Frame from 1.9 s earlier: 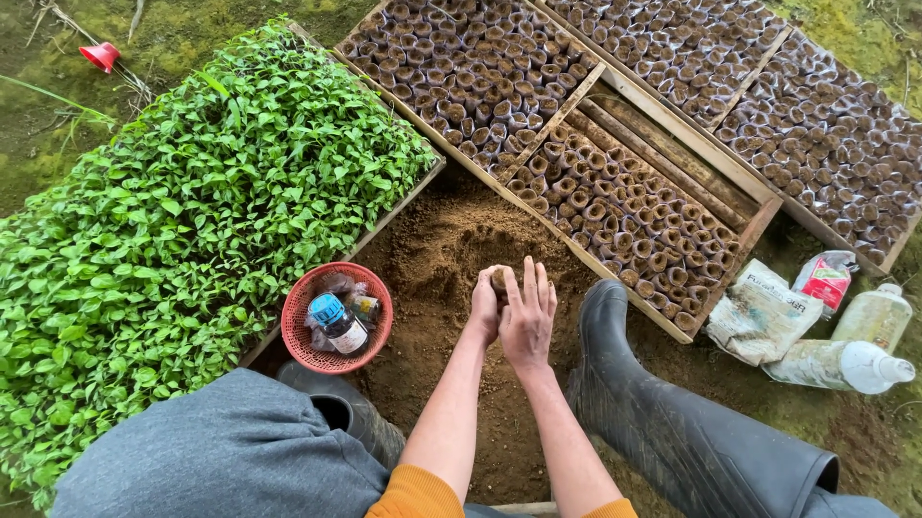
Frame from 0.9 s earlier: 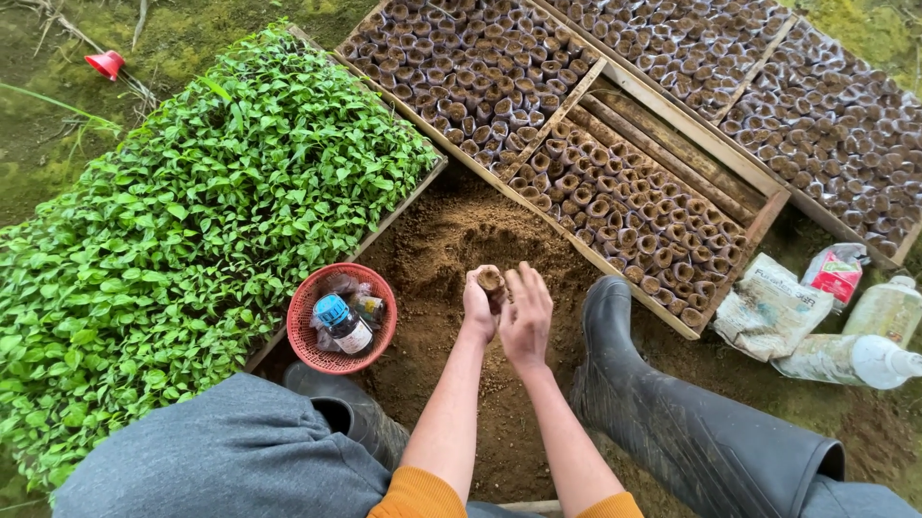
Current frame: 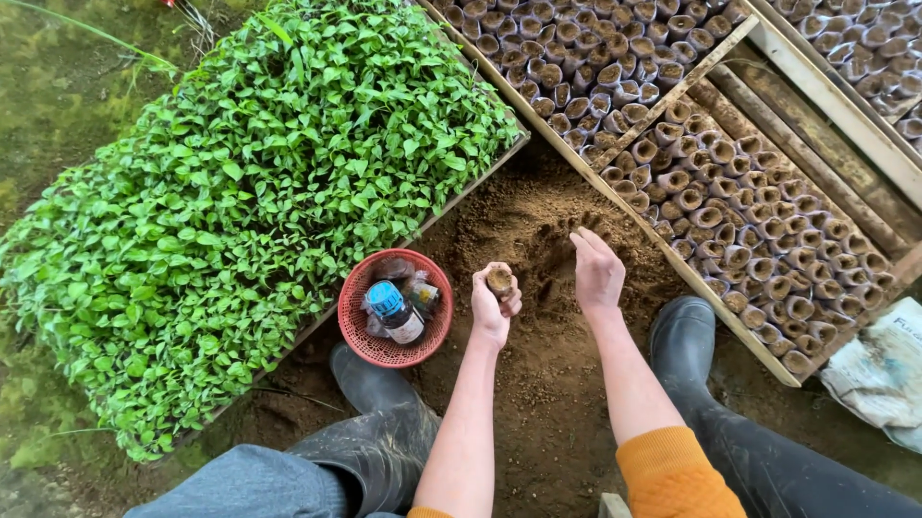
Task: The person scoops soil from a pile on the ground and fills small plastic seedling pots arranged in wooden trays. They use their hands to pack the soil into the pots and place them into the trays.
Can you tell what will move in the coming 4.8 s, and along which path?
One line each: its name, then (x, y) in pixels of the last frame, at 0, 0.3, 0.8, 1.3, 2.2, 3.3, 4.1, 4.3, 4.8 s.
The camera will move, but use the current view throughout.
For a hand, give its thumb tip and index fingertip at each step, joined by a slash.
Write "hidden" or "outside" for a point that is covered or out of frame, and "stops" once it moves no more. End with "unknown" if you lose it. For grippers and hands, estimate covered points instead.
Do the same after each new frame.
small plastic seedling pot: (498, 279) (519, 281) (560, 302) (561, 312) (515, 302) (561, 290) (562, 306) stops
left hand: (491, 266)/(508, 272) (511, 267)/(526, 283) (554, 279)/(569, 301) (559, 297)/(578, 305) (508, 284)/(521, 300) (554, 275)/(573, 282) (558, 289)/(581, 297) (555, 288)/(579, 296) (551, 283)/(576, 293)
right hand: (577, 245)/(570, 235) (584, 263)/(585, 254) (595, 324)/(595, 287) (575, 343)/(562, 311) (574, 309)/(588, 280) (582, 329)/(572, 302) (579, 342)/(567, 312) (580, 340)/(562, 313) (578, 331)/(561, 305)

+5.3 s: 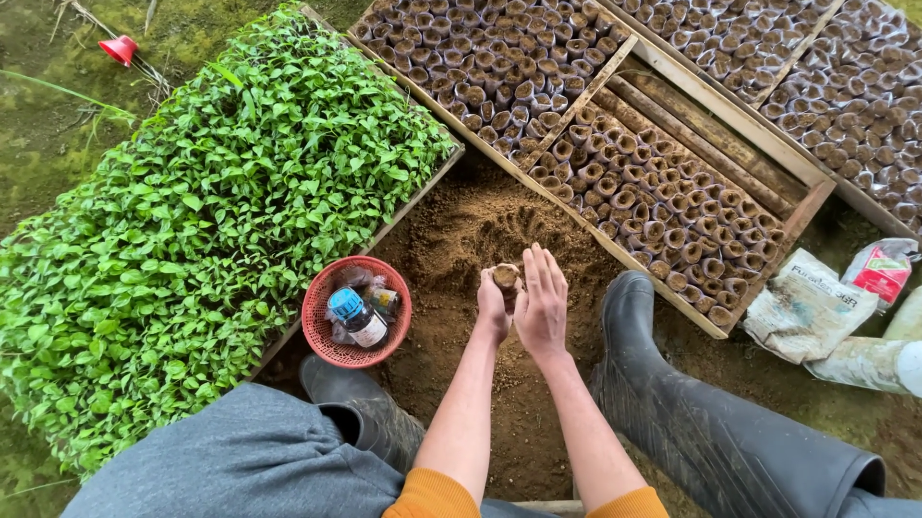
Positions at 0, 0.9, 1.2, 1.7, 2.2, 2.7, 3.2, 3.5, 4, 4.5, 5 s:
small plastic seedling pot: (504, 276) (487, 279) (491, 285) (591, 230) (707, 89) (633, 104) (638, 110) (634, 112) hidden hidden hidden
left hand: (492, 263)/(515, 270) (471, 265)/(501, 274) (470, 262)/(501, 277) (545, 285)/(540, 282) (546, 349)/(543, 293) (540, 325)/(540, 277) (541, 322)/(539, 277) (545, 313)/(541, 268) (552, 315)/(538, 260) (484, 294)/(495, 268) (324, 288)/(331, 273)
right hand: (535, 288)/(522, 251) (493, 301)/(480, 261) (499, 305)/(490, 284) (579, 246)/(573, 231) (696, 102)/(689, 94) (631, 107)/(626, 98) (638, 111)/(624, 108) (635, 112)/(622, 110) (613, 158)/(617, 141) (487, 298)/(504, 269) (392, 307)/(390, 305)

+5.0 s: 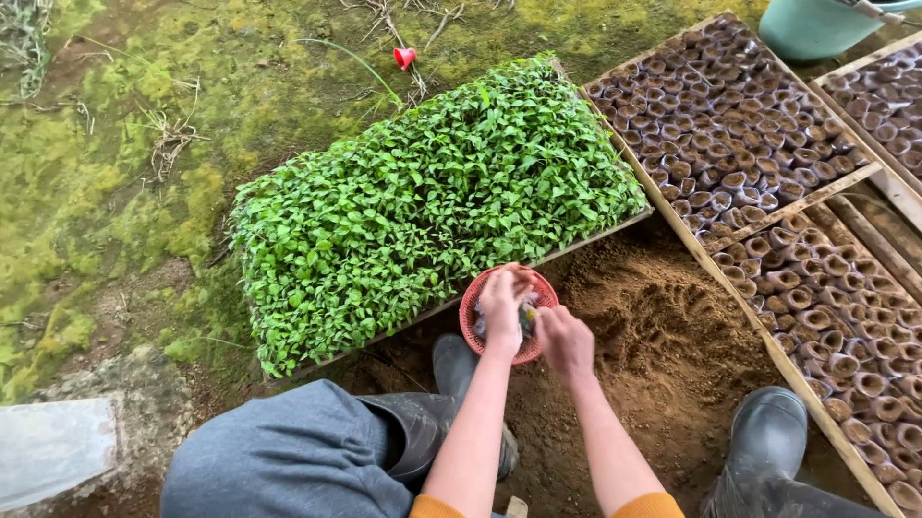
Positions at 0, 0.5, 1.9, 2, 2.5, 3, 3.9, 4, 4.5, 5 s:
small plastic seedling pot: hidden hidden (706, 307) (709, 309) (716, 320) (722, 312) (718, 312) (719, 310) (688, 312) (632, 304)
left hand: (512, 276)/(520, 267) (483, 282)/(492, 275) (669, 285)/(679, 305) (689, 287)/(685, 292) (710, 312)/(711, 308) (684, 288)/(686, 275) (720, 319)/(695, 277) (721, 316)/(695, 274) (689, 302)/(666, 256) (657, 331)/(657, 316)
right hand: (539, 320)/(538, 317) (530, 297)/(528, 298) (720, 320)/(711, 322) (728, 319)/(718, 324) (742, 323)/(732, 318) (741, 317)/(736, 319) (733, 317)/(727, 316) (732, 315)/(726, 314) (713, 322)/(708, 315) (636, 333)/(645, 310)

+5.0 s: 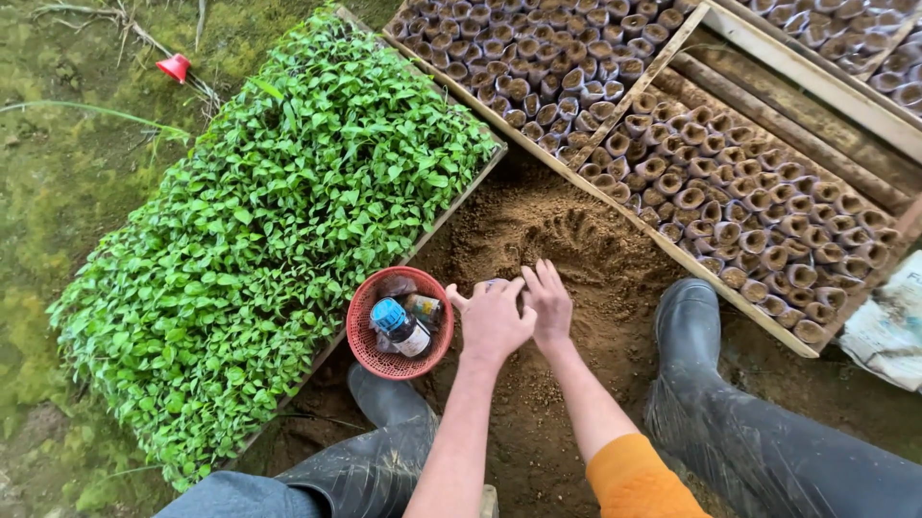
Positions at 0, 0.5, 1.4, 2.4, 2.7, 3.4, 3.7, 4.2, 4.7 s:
small plastic seedling pot: (496, 285) (528, 282) (534, 286) (535, 293) (508, 307) (533, 296) (503, 308) (528, 297) (510, 300)
left hand: (527, 306)/(526, 285) (565, 312)/(555, 303) (561, 325)/(550, 310) (561, 335)/(553, 320) (533, 344)/(523, 332) (559, 335)/(548, 320) (528, 342)/(520, 330) (542, 330)/(541, 313) (532, 332)/(526, 324)
right hand: (528, 293)/(526, 268) (561, 276)/(557, 250) (570, 283)/(569, 251) (582, 287)/(578, 260) (537, 306)/(529, 283) (578, 295)/(560, 275) (533, 326)/(527, 283) (534, 294)/(531, 279) (542, 332)/(562, 307)

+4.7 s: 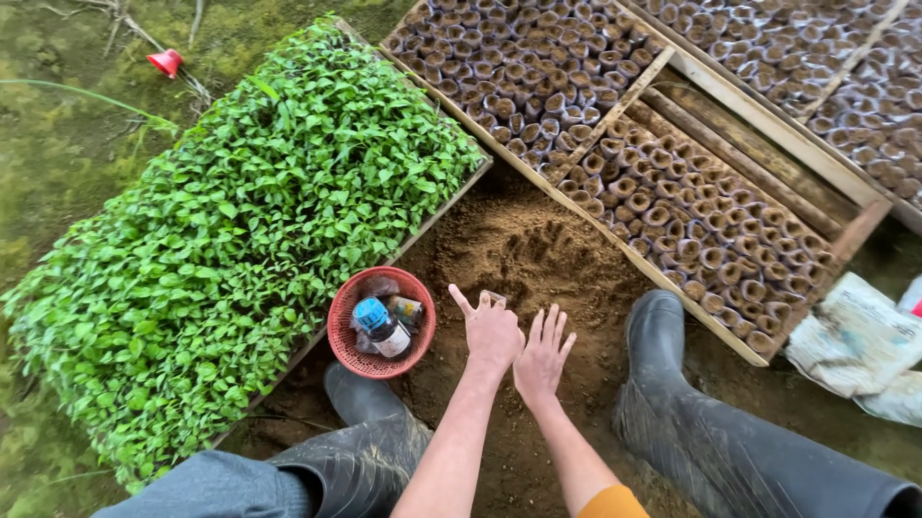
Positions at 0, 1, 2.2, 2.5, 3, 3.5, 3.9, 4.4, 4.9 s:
small plastic seedling pot: (493, 299) (521, 301) (519, 299) (514, 305) (511, 307) (505, 308) (491, 313) (482, 305) (513, 302)
left hand: (512, 330)/(507, 324) (530, 335)/(528, 322) (530, 328)/(532, 313) (531, 339)/(527, 325) (526, 331)/(525, 321) (491, 297)/(514, 297) (487, 297)/(498, 299) (475, 290)/(488, 297) (507, 283)/(523, 290)
right hand: (521, 333)/(540, 311) (538, 306)/(521, 295) (536, 306)/(518, 297) (534, 318)/(518, 314) (521, 317)/(516, 315) (505, 322)/(506, 323) (531, 308)/(543, 283) (518, 292)/(513, 286) (529, 307)/(517, 292)

